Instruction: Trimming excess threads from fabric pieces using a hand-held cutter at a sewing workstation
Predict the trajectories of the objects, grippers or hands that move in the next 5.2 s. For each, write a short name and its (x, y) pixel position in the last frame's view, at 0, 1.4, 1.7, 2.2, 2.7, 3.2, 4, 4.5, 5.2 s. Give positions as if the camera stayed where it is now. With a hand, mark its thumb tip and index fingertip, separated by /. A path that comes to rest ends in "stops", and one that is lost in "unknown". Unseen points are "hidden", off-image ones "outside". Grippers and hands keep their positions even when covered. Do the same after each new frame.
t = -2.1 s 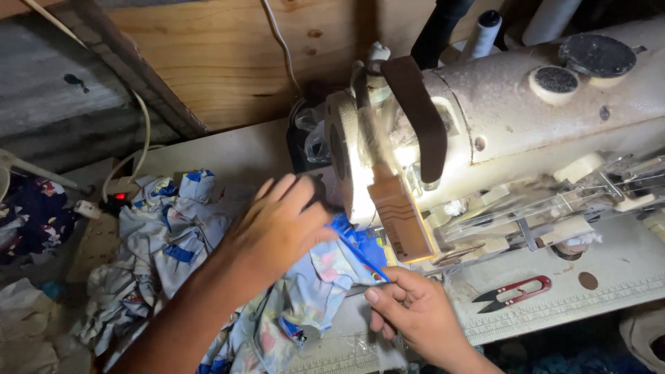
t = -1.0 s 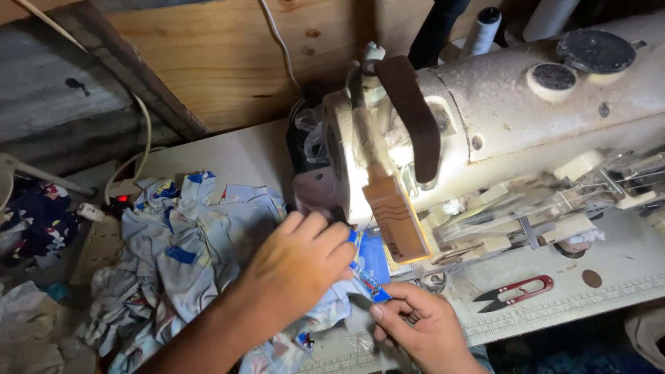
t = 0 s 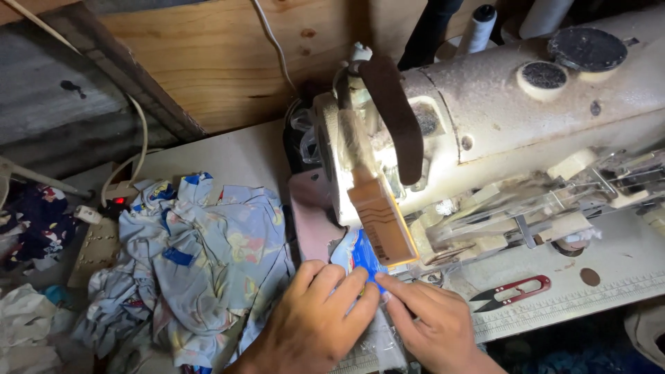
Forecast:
red-handled thread snips: (511, 293) (511, 293) (489, 296) (351, 282) (374, 307) (390, 304) (361, 333) (423, 323) (439, 320)
blue cartoon-print garment: (353, 265) (320, 303) (309, 303) (310, 326) (317, 334) outside outside outside (375, 373)
left hand: (372, 292)/(370, 285) (336, 192)/(332, 187) (279, 207)/(273, 208) (291, 284)/(287, 303) (300, 311)/(313, 313) (339, 355)/(335, 337) (337, 335)/(341, 333) (339, 336)/(342, 325) (374, 336)/(384, 320)

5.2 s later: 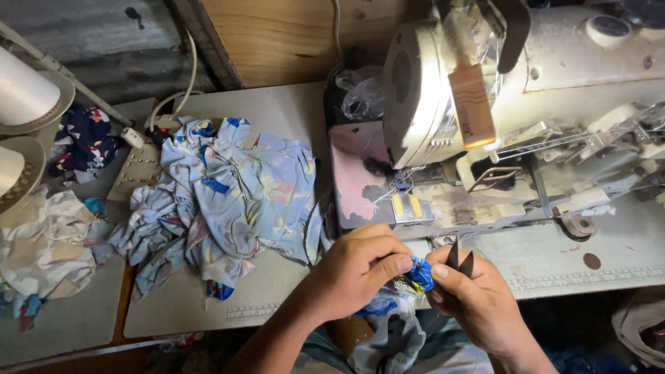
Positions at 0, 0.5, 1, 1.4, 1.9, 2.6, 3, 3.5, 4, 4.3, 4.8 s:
red-handled thread snips: (458, 266) (437, 315) (449, 320) (427, 296) (416, 324) (424, 309) (423, 329) (434, 318) (483, 254) (518, 239) (505, 242)
blue cartoon-print garment: (397, 299) (390, 300) (390, 306) (383, 301) (387, 300) (393, 302) (386, 297) (383, 295) (354, 264) (347, 264) outside
left hand: (408, 258)/(414, 252) (397, 262)/(387, 277) (401, 271)/(385, 290) (392, 271)/(373, 297) (392, 275)/(384, 300) (399, 284)/(393, 304) (400, 286)/(395, 305) (399, 292)/(391, 312) (339, 228)/(331, 219) (321, 177)/(317, 171) unknown
right hand: (435, 267)/(430, 281) (417, 324)/(423, 291) (409, 322)/(416, 291) (401, 295)/(405, 289) (411, 335)/(413, 321) (419, 314)/(420, 312) (411, 333)/(419, 319) (418, 319)/(420, 313) (459, 262)/(466, 238) (479, 266)/(480, 235) outside/(396, 370)

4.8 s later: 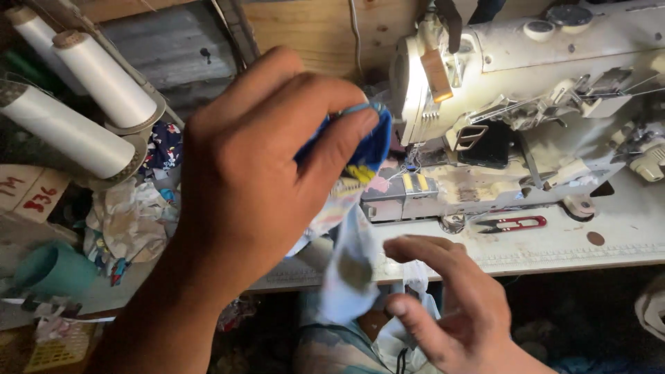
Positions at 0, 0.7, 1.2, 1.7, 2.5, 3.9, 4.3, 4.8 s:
blue cartoon-print garment: (348, 218) (313, 277) (342, 234) (341, 240) (356, 234) (380, 219) stops
left hand: (368, 107)/(350, 115) (288, 272)/(301, 252) (406, 230)/(403, 236) (405, 262)/(392, 264) (386, 262)/(386, 235) (396, 155)/(389, 149) (390, 153)/(391, 141) (394, 160)/(386, 152)
right hand: (395, 297)/(397, 245) (452, 321)/(444, 331) (421, 263)/(424, 250) (412, 268)/(413, 276) (423, 271)/(412, 257) (415, 214)/(408, 233) (417, 219)/(405, 231) (417, 233)/(407, 246)

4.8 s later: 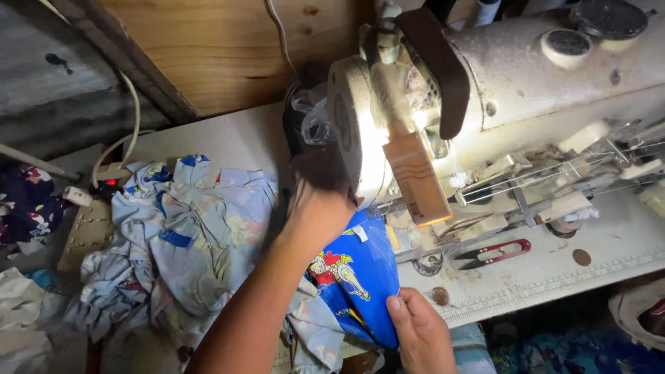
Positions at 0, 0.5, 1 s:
blue cartoon-print garment: (345, 286) (340, 271) (331, 273)
left hand: (350, 197)/(339, 185) (332, 157)/(329, 146) (300, 320)/(302, 330)
right hand: (391, 295)/(380, 307) (389, 269)/(397, 301) (382, 298)/(364, 279)

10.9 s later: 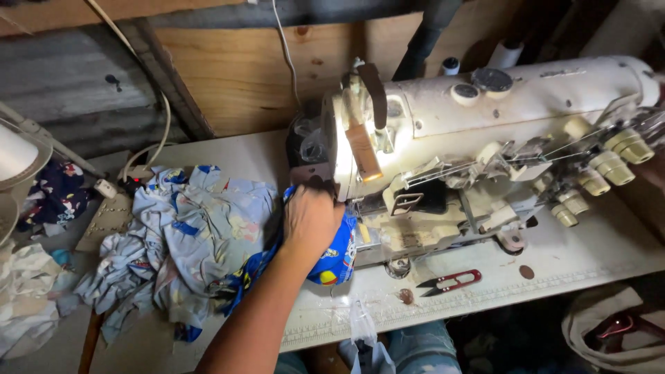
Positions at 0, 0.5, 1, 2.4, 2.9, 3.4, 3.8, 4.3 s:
red-handled thread snips: (450, 282) (440, 291) (348, 265) (368, 329) (362, 341) (341, 342) (345, 329) (344, 340)
blue cartoon-print garment: (317, 249) (264, 243) (279, 275) (276, 305) (276, 303) (272, 303) (269, 302) (275, 303)
left hand: (345, 205)/(325, 219) (259, 173)/(254, 169) (309, 278)/(303, 268) (316, 336)/(343, 325) (339, 346)/(351, 327) (315, 343)/(326, 325) (317, 342)/(322, 319) (304, 318)/(301, 276)

